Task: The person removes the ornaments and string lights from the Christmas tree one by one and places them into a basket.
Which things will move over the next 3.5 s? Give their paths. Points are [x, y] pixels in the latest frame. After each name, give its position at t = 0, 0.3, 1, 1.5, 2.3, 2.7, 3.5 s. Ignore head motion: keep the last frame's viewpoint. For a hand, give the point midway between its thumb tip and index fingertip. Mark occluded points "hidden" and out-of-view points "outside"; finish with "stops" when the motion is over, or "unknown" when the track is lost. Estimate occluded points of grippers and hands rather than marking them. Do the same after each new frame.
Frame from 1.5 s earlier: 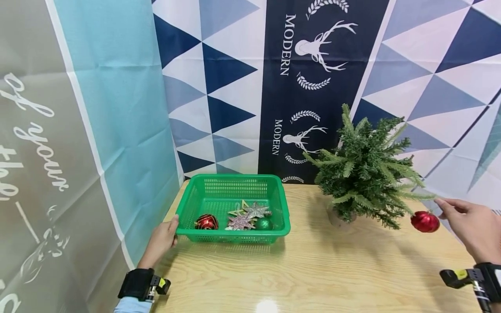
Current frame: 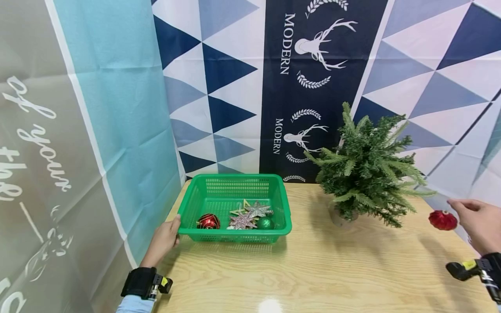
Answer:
red ribbed ball ornament: [443, 220] [447, 228] [424, 237] [386, 237] [332, 225] [307, 218] [262, 219]
right hand: [465, 204] [478, 206] [449, 215] [404, 214] [347, 204] [319, 197] [271, 204]

